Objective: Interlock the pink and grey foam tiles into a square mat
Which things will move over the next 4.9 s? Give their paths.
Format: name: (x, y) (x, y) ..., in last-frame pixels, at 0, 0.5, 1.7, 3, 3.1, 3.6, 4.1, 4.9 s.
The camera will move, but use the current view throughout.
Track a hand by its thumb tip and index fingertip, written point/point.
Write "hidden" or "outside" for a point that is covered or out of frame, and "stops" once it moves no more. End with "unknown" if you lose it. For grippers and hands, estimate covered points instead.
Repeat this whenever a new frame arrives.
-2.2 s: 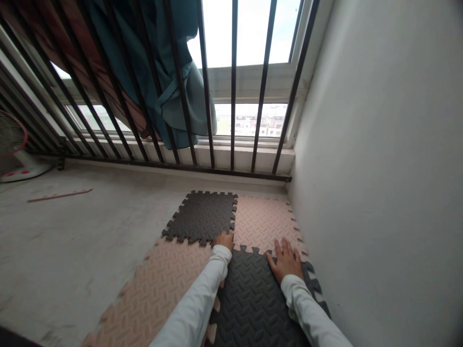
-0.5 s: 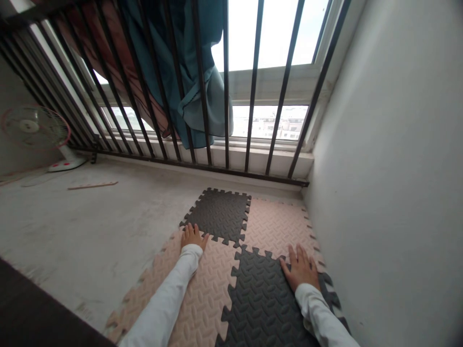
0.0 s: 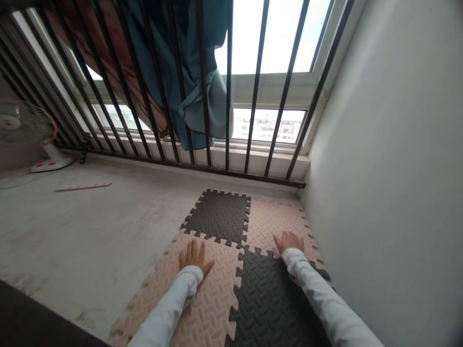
right hand: (275, 233)/(284, 227) (234, 214)/(245, 205) (249, 191)/(257, 185) outside outside outside (312, 346)/(311, 316) (301, 345)/(304, 315)

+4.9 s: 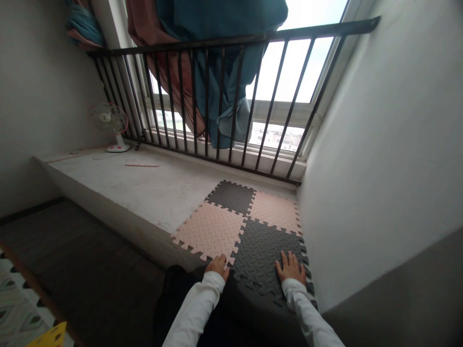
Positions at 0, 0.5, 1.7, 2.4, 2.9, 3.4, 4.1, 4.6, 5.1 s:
pink foam tile: (211, 231) (211, 231) (210, 228) (207, 188) (205, 163) (226, 196) (227, 198) (226, 192) hidden
grey foam tile: (232, 197) (232, 197) (232, 197) (232, 197) (232, 197) (232, 197) (227, 199) (223, 200) hidden
left hand: (226, 268)/(226, 263) (226, 268)/(226, 264) (222, 250)/(224, 242) unknown

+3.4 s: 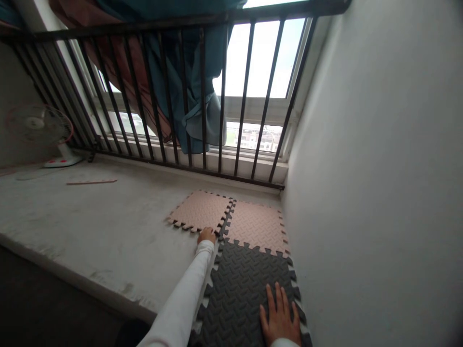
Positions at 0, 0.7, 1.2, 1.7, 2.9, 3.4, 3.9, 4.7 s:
pink foam tile: (202, 210) (204, 212) (201, 205) hidden (134, 256) (153, 265) (159, 251) (160, 250)
grey foam tile: (221, 226) (206, 223) (194, 221) hidden (175, 259) (175, 259) hidden hidden
left hand: (212, 235)/(213, 232) (223, 238)/(222, 234) (219, 218)/(219, 215) unknown

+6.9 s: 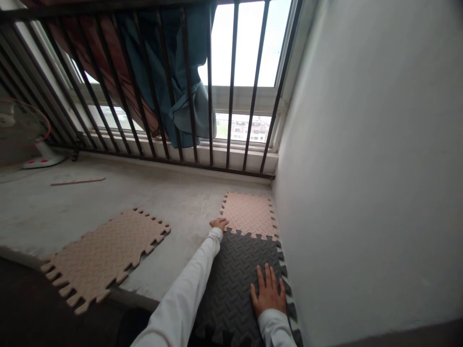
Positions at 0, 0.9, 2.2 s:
pink foam tile: (249, 214) hidden (101, 253)

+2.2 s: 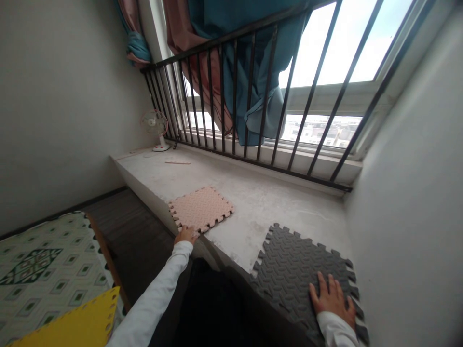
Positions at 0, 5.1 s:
pink foam tile: (202, 208) (182, 207)
grey foam tile: (304, 278) (293, 263)
left hand: (195, 237)/(194, 228) (260, 268)/(251, 253)
right hand: (312, 286)/(320, 274) outside

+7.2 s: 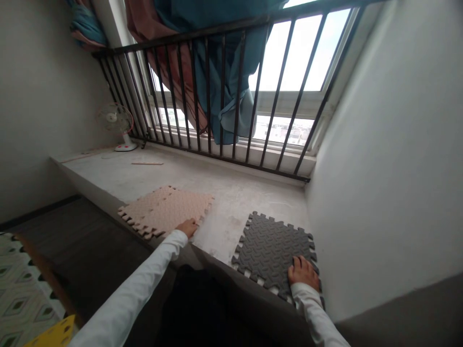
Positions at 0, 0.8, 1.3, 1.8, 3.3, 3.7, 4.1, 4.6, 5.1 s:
pink foam tile: (137, 217) (137, 217) (137, 217) (137, 217) (161, 205) (159, 209) (231, 219) (278, 230) (279, 210)
pink foam tile: (177, 210) (216, 225) (217, 225) (217, 225) (212, 228) stops
left hand: (192, 233)/(197, 231) (232, 258)/(238, 251) (233, 256)/(240, 249) (243, 256)/(244, 244) (166, 226)/(155, 225) (163, 232)/(163, 230) (256, 249)/(257, 238) (236, 259)/(225, 239) (236, 260)/(225, 240)
right hand: (293, 266)/(294, 257) (294, 266)/(294, 258) (294, 267)/(294, 258) (294, 267)/(294, 258) (294, 268)/(294, 259) (294, 267)/(293, 258) (299, 264)/(300, 257) (262, 250)/(270, 240) (266, 224)/(274, 219)

